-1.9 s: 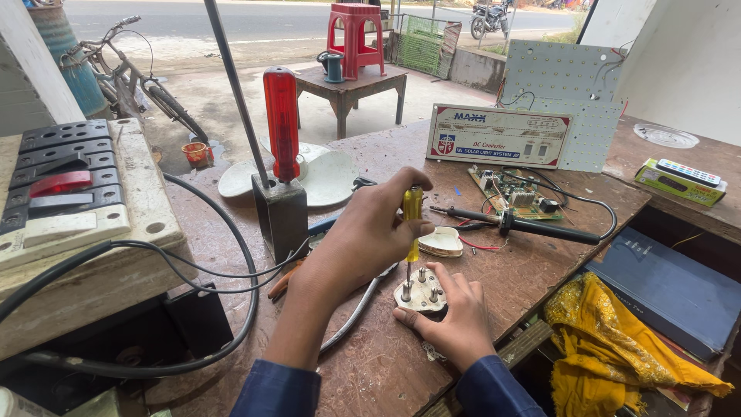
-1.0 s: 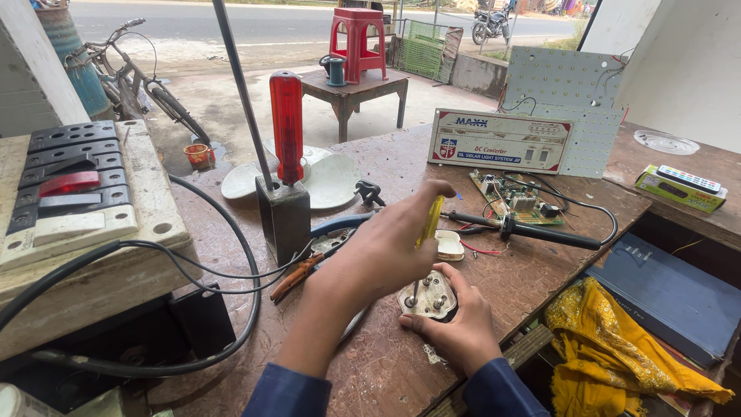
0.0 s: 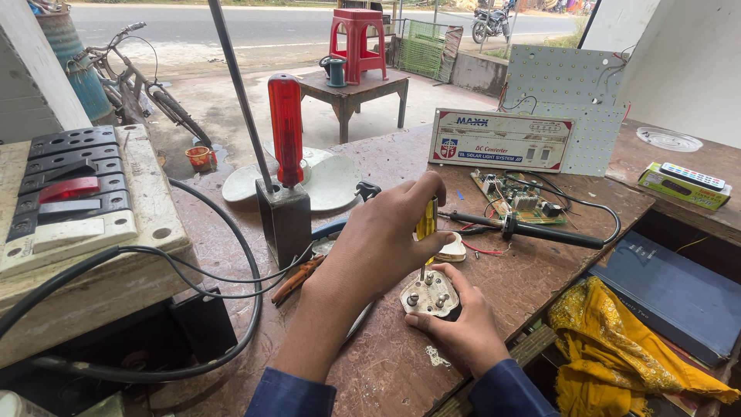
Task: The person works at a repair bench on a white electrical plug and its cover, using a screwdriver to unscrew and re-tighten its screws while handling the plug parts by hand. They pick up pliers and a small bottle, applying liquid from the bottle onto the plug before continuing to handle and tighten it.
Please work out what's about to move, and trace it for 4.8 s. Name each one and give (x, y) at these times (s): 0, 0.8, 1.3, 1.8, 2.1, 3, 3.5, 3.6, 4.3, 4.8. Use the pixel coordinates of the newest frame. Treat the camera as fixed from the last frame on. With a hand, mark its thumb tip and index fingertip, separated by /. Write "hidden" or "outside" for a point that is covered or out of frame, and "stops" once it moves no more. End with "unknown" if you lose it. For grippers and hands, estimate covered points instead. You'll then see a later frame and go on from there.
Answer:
yellow-handled screwdriver: (425, 229) (405, 226) (412, 224) (427, 218) (416, 217) hidden hidden hidden hidden hidden
white three-pin plug base: (430, 297) (427, 292) (421, 293) (422, 292) (427, 290) (459, 276) (476, 272) (478, 273) (465, 255) (458, 252)
thick metal plug pin: (412, 299) (413, 282) (411, 282) (410, 283) (420, 285) (452, 292) hidden hidden hidden hidden
left hand: (453, 239)/(435, 196) (429, 238)/(412, 199) (429, 236)/(418, 200) (440, 222)/(435, 187) (445, 202)/(417, 185) (429, 283)/(436, 259) (478, 298)/(478, 256) (478, 305)/(485, 258) (467, 282)/(475, 239) (458, 279)/(465, 239)
right hand: (407, 322)/(434, 270) (405, 308)/(447, 273) (401, 314)/(416, 265) (406, 301)/(415, 281) (404, 290)/(419, 289) (488, 259)/(472, 253) (490, 275)/(481, 265) (489, 273)/(481, 260) (468, 278)/(476, 259) (470, 274)/(472, 262)

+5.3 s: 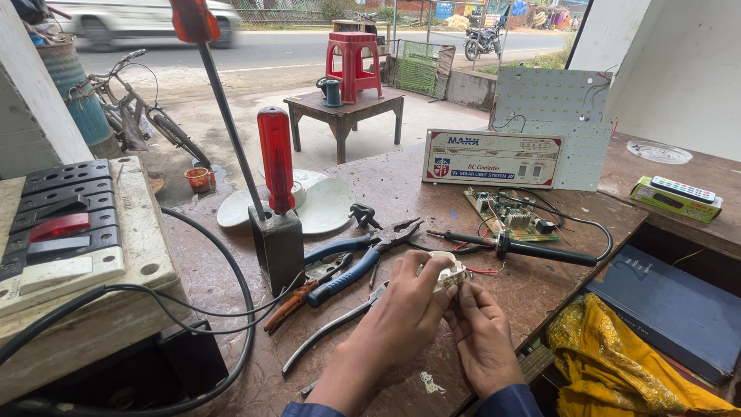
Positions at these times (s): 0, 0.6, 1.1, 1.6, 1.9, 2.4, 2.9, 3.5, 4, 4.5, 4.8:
left hand: (449, 290)/(450, 262) (439, 282)/(441, 260) (439, 278)/(439, 259) (442, 279)/(443, 261) (442, 278)/(442, 260) (443, 279)/(444, 258) (444, 281)/(445, 260) (445, 285)/(447, 262) (444, 284)/(446, 260) (446, 279)/(447, 258) (443, 277)/(443, 256)
right hand: (467, 288)/(458, 281) (462, 287)/(457, 279) (463, 285)/(454, 278) (471, 280)/(454, 281) (463, 291)/(466, 286) (467, 285)/(451, 281) (471, 282)/(454, 280) (455, 296)/(460, 282) (467, 286)/(459, 278) (453, 296)/(458, 280) (467, 292)/(457, 281)

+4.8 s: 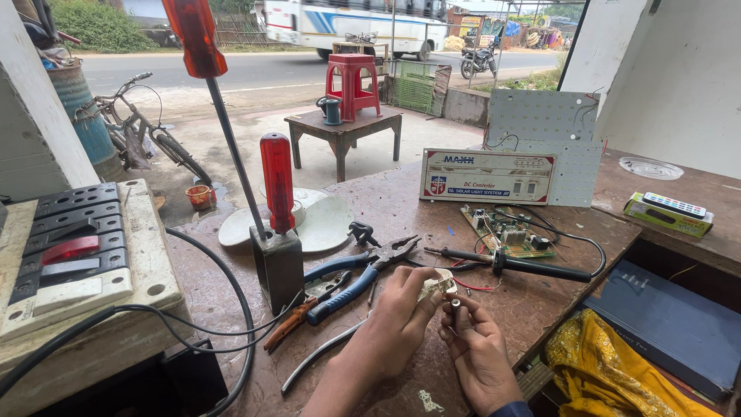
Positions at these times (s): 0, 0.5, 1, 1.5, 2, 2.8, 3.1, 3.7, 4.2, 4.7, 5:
thick metal plug pin: (455, 308) (462, 309) (456, 312) (446, 319) (442, 329) (440, 328) (449, 326) (444, 321) hidden hidden hidden
right hand: (463, 310)/(453, 299) (471, 307)/(452, 304) (461, 310)/(450, 304) (436, 321)/(441, 311) (433, 330)/(445, 318) (449, 332)/(455, 327) (457, 329)/(462, 324) (451, 327)/(457, 320) (439, 331)/(434, 308) (457, 326)/(453, 295) (445, 312)/(456, 306)

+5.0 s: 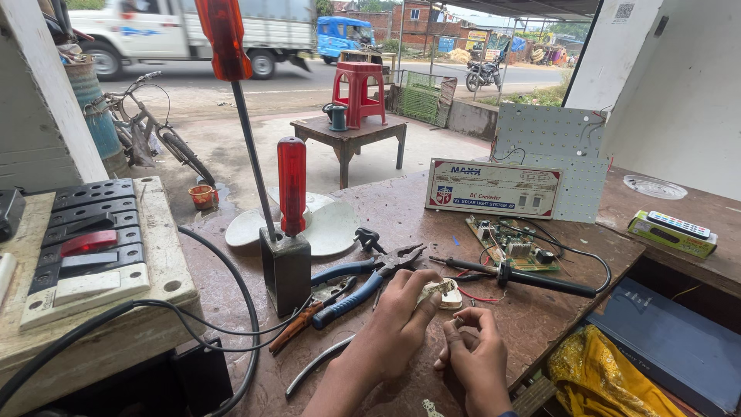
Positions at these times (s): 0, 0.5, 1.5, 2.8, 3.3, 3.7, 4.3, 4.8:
white three-pin plug base: (434, 291) (431, 298) (435, 305) (434, 298) (444, 309) (441, 311) (437, 326) (440, 331)
left hand: (437, 297)/(439, 277) (435, 302)/(439, 282) (439, 316)/(438, 289) (420, 325)/(428, 275) (431, 329)/(447, 284) (432, 337)/(440, 285) (440, 360)/(441, 305) (431, 330)/(439, 310)
right hand: (444, 324)/(456, 318) (437, 336)/(443, 327) (441, 327)/(450, 314) (457, 313)/(450, 303) (463, 314)/(455, 302) (453, 316)/(451, 301) stops

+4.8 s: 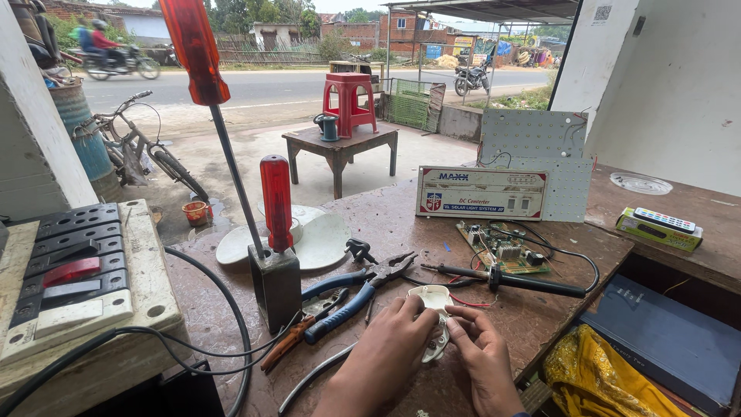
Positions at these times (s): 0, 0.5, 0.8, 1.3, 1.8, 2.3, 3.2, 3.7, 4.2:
white three-pin plug base: (435, 338) (433, 344) (435, 337) (449, 325) (457, 316) (456, 317) (460, 316) (435, 313) (440, 327)
left hand: (425, 337)/(432, 317) (426, 330)/(434, 316) (407, 316)/(414, 297) (408, 331)/(411, 321) (418, 335)/(408, 326) (407, 335)/(402, 334) (440, 336)/(449, 312) (410, 315)/(420, 293) (417, 311)/(424, 299)
right hand: (451, 323)/(449, 308) (448, 325)/(447, 309) (458, 321)/(459, 305) (479, 319)/(480, 308) (487, 318)/(488, 310) (486, 320)/(488, 313) (491, 319)/(486, 316) (463, 318)/(453, 317) (442, 332)/(436, 319)

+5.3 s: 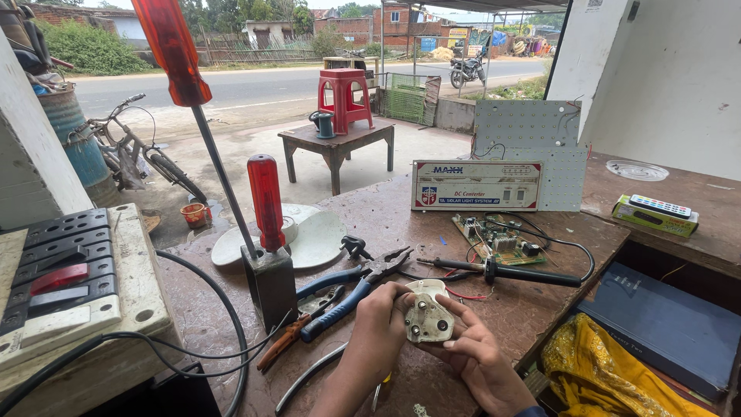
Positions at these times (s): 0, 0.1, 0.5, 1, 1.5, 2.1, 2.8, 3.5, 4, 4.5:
white three-pin plug base: (428, 317) (428, 317) (426, 321) (428, 325) (431, 328) (429, 326) (440, 320) (469, 328) (479, 334) (482, 338)
thick metal plug pin: (415, 330) (416, 330) (413, 331) (418, 335) (420, 338) (419, 335) (443, 331) (484, 342) hidden hidden
left hand: (410, 296)/(409, 297) (409, 296)/(408, 293) (406, 295)/(403, 301) (412, 300)/(409, 308) (416, 302)/(411, 310) (414, 301)/(410, 309) (411, 312)/(424, 298) (457, 336)/(464, 303) (465, 334)/(470, 304) (472, 340)/(477, 310)
right hand: (448, 344)/(437, 298) (450, 338)/(439, 299) (450, 335)/(433, 305) (444, 327)/(437, 311) (445, 329)/(439, 312) (454, 318)/(435, 310) (464, 320)/(448, 306) (477, 320)/(459, 309) (510, 298)/(465, 306) (495, 307)/(471, 308)

